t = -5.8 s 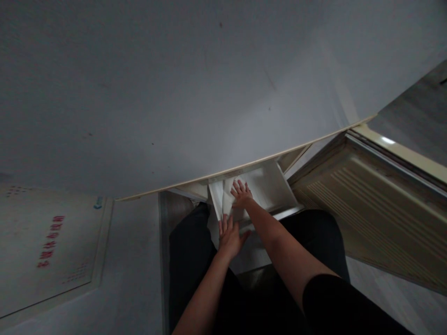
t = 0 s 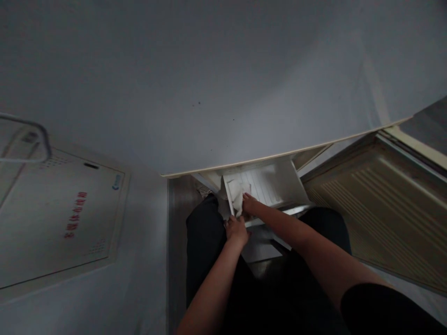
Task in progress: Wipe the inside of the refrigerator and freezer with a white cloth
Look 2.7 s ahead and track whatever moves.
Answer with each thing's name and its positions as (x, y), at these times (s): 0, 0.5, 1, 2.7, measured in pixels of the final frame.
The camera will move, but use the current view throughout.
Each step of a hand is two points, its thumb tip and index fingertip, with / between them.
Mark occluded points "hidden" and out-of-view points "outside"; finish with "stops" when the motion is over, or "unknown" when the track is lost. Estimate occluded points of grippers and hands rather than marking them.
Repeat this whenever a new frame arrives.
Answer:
white cloth: (237, 196) (241, 188) hidden (300, 188)
right hand: (244, 210)/(240, 204) (235, 200)/(233, 184) unknown

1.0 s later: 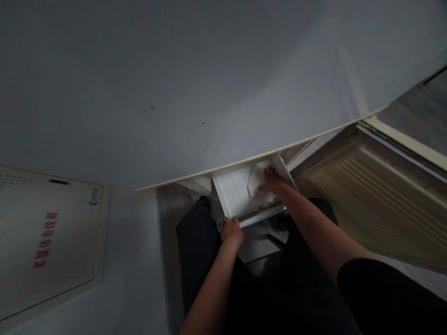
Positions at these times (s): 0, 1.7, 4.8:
white cloth: hidden (290, 183) (236, 216)
left hand: (244, 232)/(234, 220) (245, 226)/(235, 220) (243, 233)/(229, 212)

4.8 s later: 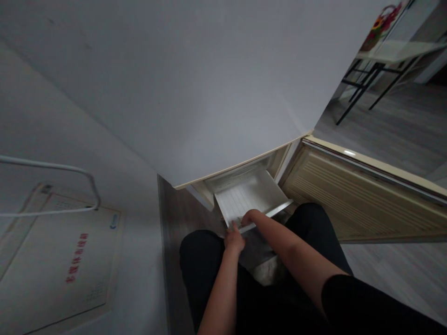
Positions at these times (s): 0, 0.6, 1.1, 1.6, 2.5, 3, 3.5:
white cloth: (237, 223) (239, 223) (240, 224) (289, 198) hidden hidden (271, 221)
left hand: (245, 238)/(232, 222) (245, 232)/(231, 219) (239, 235)/(233, 224) (244, 237)/(233, 225) (246, 233)/(240, 226) (237, 232)/(233, 229) (242, 237)/(237, 225)

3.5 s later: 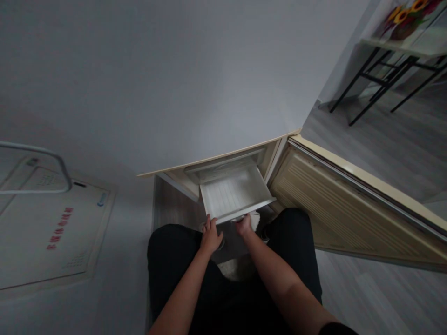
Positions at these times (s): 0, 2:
white cloth: (252, 220) (205, 223)
left hand: (220, 231)/(217, 219) (201, 221)/(209, 221)
right hand: (246, 209)/(235, 207) (202, 240)/(198, 227)

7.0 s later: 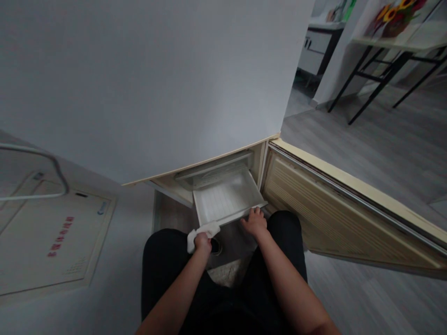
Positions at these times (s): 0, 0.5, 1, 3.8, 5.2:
white cloth: (202, 234) (217, 228) (239, 202) (223, 238) hidden
white plastic freezer drawer: (227, 200) (227, 201) (227, 200) (227, 200) (222, 183)
left hand: (203, 225)/(204, 226) (216, 217)/(217, 217) (246, 214)/(247, 208) (221, 227)/(222, 228) unknown
right hand: (242, 221)/(250, 210) (244, 218)/(254, 207) (270, 205)/(270, 199) (246, 218)/(249, 213) (238, 180)/(239, 174)

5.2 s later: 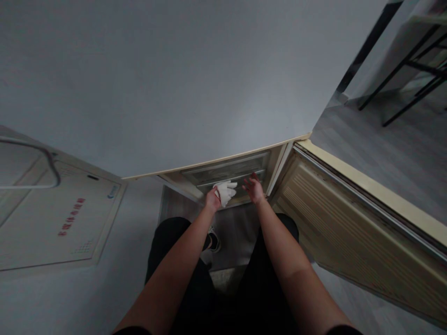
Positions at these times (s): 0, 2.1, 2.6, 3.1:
white cloth: hidden (232, 223) (218, 220) (226, 214)
right hand: (250, 180)/(251, 173) (231, 218)/(237, 215) (230, 213)/(234, 213) (226, 215)/(221, 213)

